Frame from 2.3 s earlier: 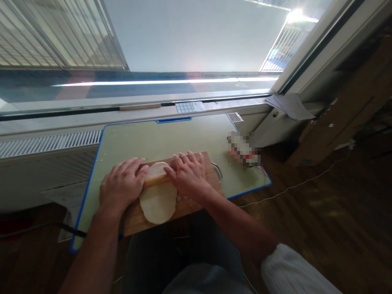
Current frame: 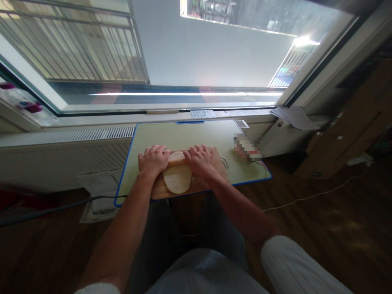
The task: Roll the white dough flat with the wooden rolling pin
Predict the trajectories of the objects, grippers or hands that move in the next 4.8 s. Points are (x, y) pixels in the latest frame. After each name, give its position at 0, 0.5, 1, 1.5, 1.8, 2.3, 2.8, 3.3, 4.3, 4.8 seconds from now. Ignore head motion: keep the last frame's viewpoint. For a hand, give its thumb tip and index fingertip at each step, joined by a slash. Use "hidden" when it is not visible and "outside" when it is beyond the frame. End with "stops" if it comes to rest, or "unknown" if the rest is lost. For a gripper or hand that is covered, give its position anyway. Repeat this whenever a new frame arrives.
wooden rolling pin: (177, 162) (175, 158) (174, 155) (176, 159) (176, 160) (176, 166) (178, 166) (178, 165) (177, 167) (178, 170)
left hand: (168, 150)/(166, 148) (165, 142)/(162, 143) (166, 139)/(162, 139) (168, 146)/(165, 145) (167, 150)/(166, 148) (166, 157)/(165, 153) (166, 157)/(164, 153) (166, 158)/(164, 153) (166, 159)/(162, 153) (167, 166)/(164, 160)
right hand: (186, 153)/(189, 153) (183, 144)/(188, 146) (182, 140)/(187, 142) (183, 151)/(185, 150) (182, 153)/(188, 154) (183, 164)/(189, 154) (186, 159)/(188, 155) (186, 157)/(188, 154) (186, 158)/(191, 156) (189, 165)/(194, 156)

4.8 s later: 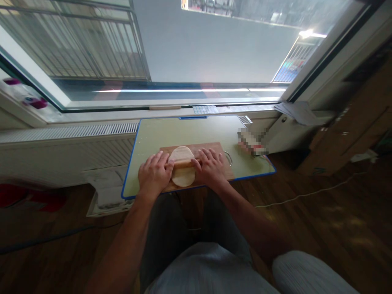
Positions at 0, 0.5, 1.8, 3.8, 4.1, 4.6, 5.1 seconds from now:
wooden rolling pin: (183, 164) (183, 167) (185, 174) (182, 154) (182, 155) (182, 160) (184, 165)
left hand: (171, 160)/(168, 154) (172, 167)/(167, 158) (170, 186)/(167, 172) (170, 144)/(166, 141) (171, 147)/(167, 143) (171, 152)/(168, 147) (172, 162)/(168, 154)
right hand: (194, 159)/(198, 151) (194, 167)/(200, 155) (199, 185)/(205, 167) unknown

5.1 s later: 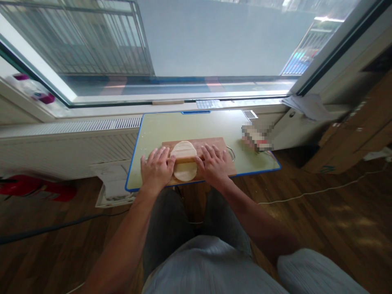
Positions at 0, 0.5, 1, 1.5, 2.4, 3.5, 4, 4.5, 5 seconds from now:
wooden rolling pin: (186, 159) (186, 166) (187, 169) (187, 165) (186, 161) (191, 176) (190, 176) (188, 171) (187, 166)
left hand: (173, 156)/(170, 148) (174, 170)/(169, 158) (172, 182)/(169, 167) (174, 168)/(171, 159) (173, 151)/(170, 145) (176, 181)/(173, 168) (174, 181)/(172, 168) (174, 167)/(172, 157) (173, 158)/(172, 150)
right hand: (197, 157)/(201, 147) (198, 175)/(203, 157) (200, 186)/(206, 165) (199, 169)/(204, 156) (199, 149)/(202, 144) (208, 181)/(210, 167) (208, 183)/(210, 168) (203, 173)/(209, 158) (201, 161)/(205, 152)

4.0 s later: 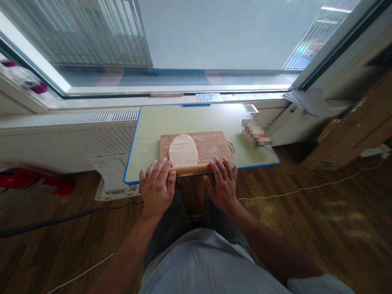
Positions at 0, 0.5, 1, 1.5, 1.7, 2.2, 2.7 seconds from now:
wooden rolling pin: (189, 169) (187, 164) (186, 159) (185, 152) (185, 155) (188, 157) (188, 154)
left hand: (173, 174)/(171, 160) (173, 160)/(171, 150) (172, 151)/(171, 143) (172, 142)/(171, 137) (173, 144)/(171, 139) (177, 163)/(175, 151) (179, 155)/(177, 144)
right hand: (207, 176)/(210, 162) (202, 166)/(208, 151) (200, 154)/(205, 145) (196, 143)/(202, 137) (198, 148)/(201, 141) (203, 162)/(201, 152) (198, 155)/(200, 143)

